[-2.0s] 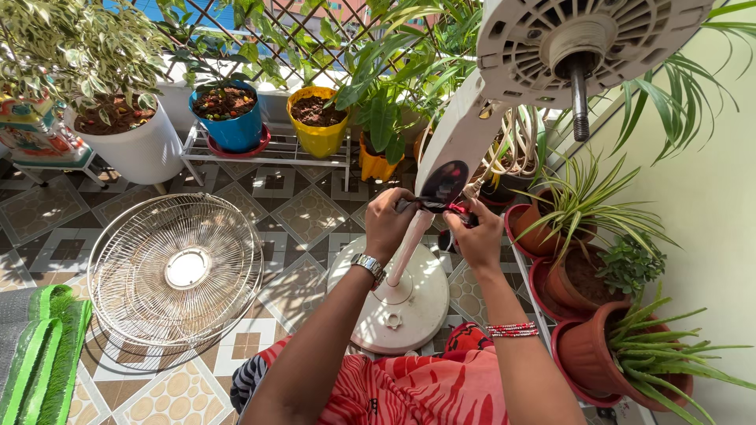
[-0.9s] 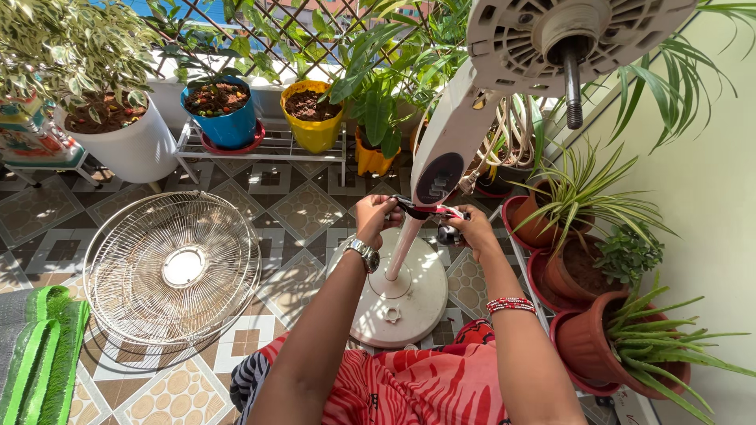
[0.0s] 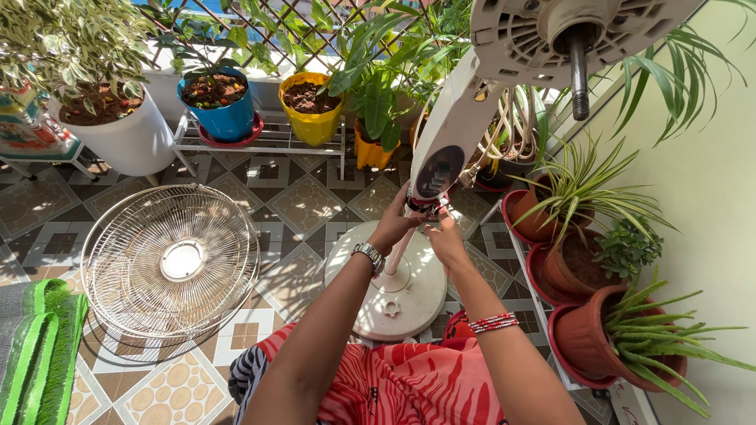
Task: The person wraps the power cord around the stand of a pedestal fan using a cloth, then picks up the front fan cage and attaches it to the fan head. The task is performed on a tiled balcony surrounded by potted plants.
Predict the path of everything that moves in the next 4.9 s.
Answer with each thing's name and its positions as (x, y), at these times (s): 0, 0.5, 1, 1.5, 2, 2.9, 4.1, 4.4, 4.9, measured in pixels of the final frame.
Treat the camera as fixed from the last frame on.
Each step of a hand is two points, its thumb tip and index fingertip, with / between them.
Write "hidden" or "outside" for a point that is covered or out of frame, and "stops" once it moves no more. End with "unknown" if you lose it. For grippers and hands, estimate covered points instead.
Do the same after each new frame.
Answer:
red, black and white patterned cloth: (425, 207) (429, 208) (422, 209) (418, 211) (418, 213) (434, 206) (419, 219) (416, 219) (417, 225)
left hand: (422, 223)/(411, 178) (419, 239)/(407, 194) (410, 224)/(407, 180) (411, 228)/(404, 189) (408, 228)/(399, 197) (426, 219)/(406, 178) (414, 231)/(398, 200) (412, 230)/(399, 203) (419, 239)/(400, 206)
right hand: (426, 229)/(430, 205) (429, 211)/(428, 186) (410, 235)/(433, 211) (410, 224)/(435, 196) (407, 226)/(429, 205) (423, 209)/(438, 194) (413, 225)/(419, 217) (408, 222)/(416, 212) (414, 232)/(414, 231)

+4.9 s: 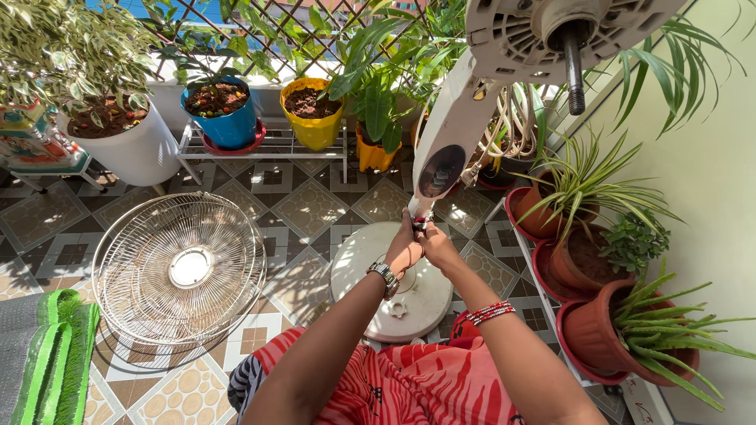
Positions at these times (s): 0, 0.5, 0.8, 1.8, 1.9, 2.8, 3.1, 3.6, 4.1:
red, black and white patterned cloth: (421, 224) (419, 221) (419, 219) (413, 232) (413, 233) (414, 229) (409, 247) (413, 236) (426, 212)
left hand: (423, 239)/(403, 206) (418, 232)/(414, 200) (417, 233)/(419, 200) (423, 232)/(409, 214) (424, 230)/(409, 212) (422, 231)/(410, 207) (413, 242)/(400, 224) (416, 235)/(407, 210) (431, 222)/(413, 186)
right hand: (418, 232)/(418, 231) (416, 228)/(421, 215) (415, 214)/(421, 204) (397, 237)/(416, 227) (398, 232)/(417, 223) (408, 225)/(418, 209) (396, 245)/(398, 234) (410, 226)/(414, 214) (426, 212)/(424, 204)

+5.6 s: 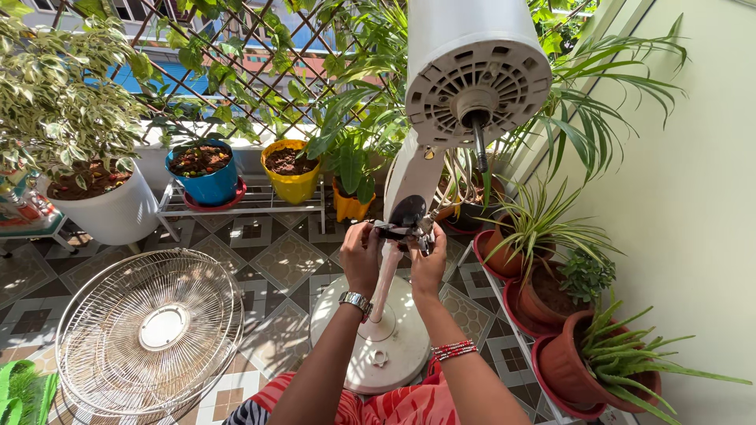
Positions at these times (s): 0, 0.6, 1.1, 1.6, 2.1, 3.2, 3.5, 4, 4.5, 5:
red, black and white patterned cloth: (402, 233) (388, 215) (398, 218) (402, 221) (407, 222) (404, 223) (405, 221) (412, 227) (431, 255) (410, 283)
white power cord with plug: (461, 183) (461, 183) (461, 183) (461, 183) (461, 183) (461, 183) (461, 183) (461, 183) (434, 250) (413, 248)
left hand: (375, 228)/(372, 226) (389, 216)/(380, 227) (385, 212)/(370, 199) (397, 218)/(379, 196) (399, 220)/(381, 200) (394, 232)/(377, 207) (397, 218)/(380, 193) (400, 218)/(388, 197) (380, 224)/(377, 213) (377, 210)/(379, 187)
right hand: (410, 235)/(427, 223) (408, 235)/(411, 221) (403, 223)/(434, 202) (408, 231)/(418, 212) (417, 227)/(413, 215) (405, 242)/(407, 227) (409, 238)/(413, 222) (414, 228)/(431, 208) (452, 234)/(440, 236) (412, 245)/(411, 243)

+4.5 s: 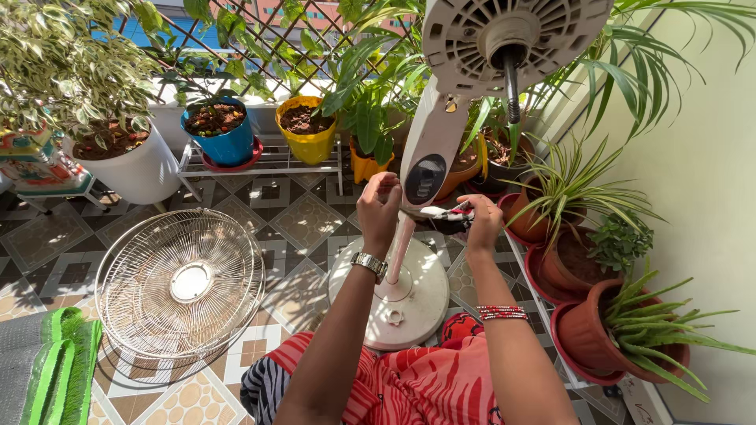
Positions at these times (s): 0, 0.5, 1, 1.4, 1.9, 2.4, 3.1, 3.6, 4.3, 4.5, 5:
red, black and white patterned cloth: (450, 220) (428, 248) (429, 228) (427, 242) (465, 279) (467, 226) (431, 223) (432, 229) (460, 216) (467, 214) (464, 234)
white power cord with plug: (455, 210) (432, 206) (430, 225) (423, 234) (452, 234) (428, 279) (373, 322) (363, 341) (395, 311) (405, 313) (434, 287)
left hand: (398, 186)/(395, 175) (394, 172)/(396, 148) (389, 178)/(390, 161) (397, 179)/(405, 178) (411, 228)/(411, 233) (422, 258)/(429, 251) (420, 259)/(423, 265) (419, 263)/(425, 263) (410, 273)/(399, 282) (410, 271)/(407, 284) (411, 257)/(406, 256)
right hand: (472, 197)/(460, 200) (430, 209)/(430, 207) (442, 162)/(426, 164) (418, 192)/(419, 190) (445, 227)/(445, 224) (518, 205)/(513, 203) (433, 220)/(430, 220) (435, 230)/(429, 230) (464, 217)/(459, 210) (471, 215)/(467, 206) (467, 232)/(458, 231)

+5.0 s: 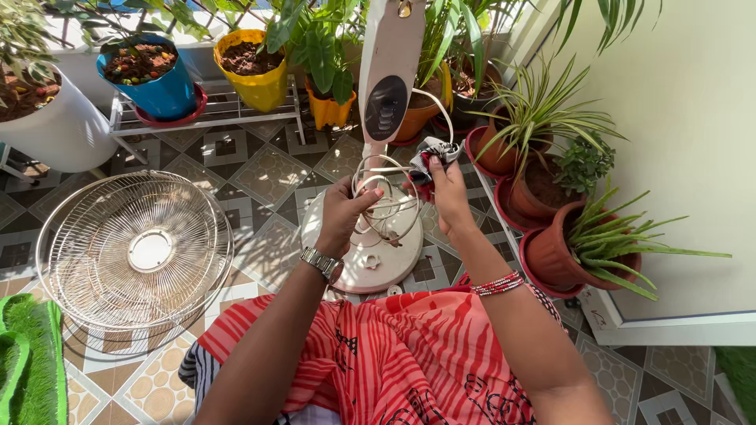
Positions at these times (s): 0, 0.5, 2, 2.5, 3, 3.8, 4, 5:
white power cord with plug: (390, 198) (405, 205) (404, 203) (403, 201) (403, 204) (396, 201) (392, 201) (401, 207)
left hand: (378, 190)/(373, 190) (381, 185)/(387, 192) (405, 207)/(414, 214) (395, 200)/(413, 222) (393, 207)/(399, 229) (373, 200)/(386, 194) (362, 204)/(374, 193) (354, 185)/(358, 177)
right hand: (435, 160)/(426, 160) (448, 158)/(444, 155) (444, 158)/(446, 149) (447, 154)/(444, 153) (443, 151)/(437, 150) (434, 158)/(427, 160) stops

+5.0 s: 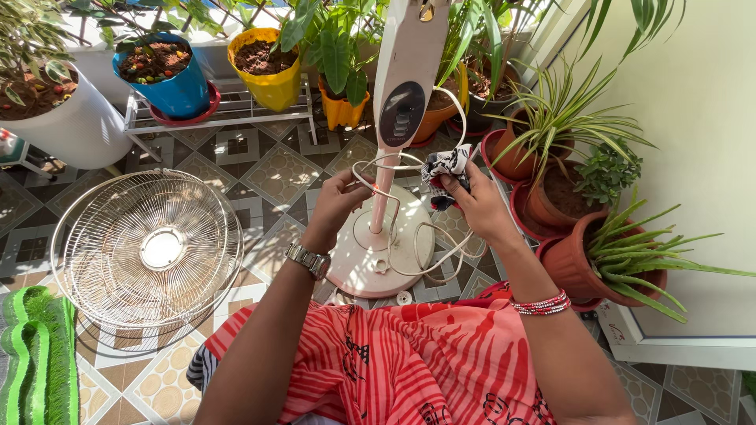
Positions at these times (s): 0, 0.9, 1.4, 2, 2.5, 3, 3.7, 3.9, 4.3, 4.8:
red, black and white patterned cloth: (446, 174) (518, 145) (720, 132) (505, 159) (485, 148) (416, 159) (453, 210) (455, 241) (437, 256) (491, 248)
white power cord with plug: (416, 213) (436, 211) (458, 218) (441, 216) (434, 222) (415, 223) (436, 228) (447, 212) (426, 214) (428, 211)
left hand: (369, 190)/(373, 181) (376, 209)/(389, 193) (347, 227)/(350, 221) (409, 177)/(416, 180) (441, 204)/(432, 225) (417, 215)/(420, 217) (427, 184)/(431, 209) (430, 186)/(442, 212) (419, 186)/(428, 207) (375, 163)/(379, 177)
right hand: (444, 176)/(443, 167) (526, 160)/(513, 159) (699, 152)/(673, 180) (517, 163)/(505, 169) (482, 149)/(486, 141) (410, 129)/(404, 121) (456, 192)/(443, 198) (457, 226)/(444, 229) (435, 240)/(429, 242) (490, 233)/(470, 233)

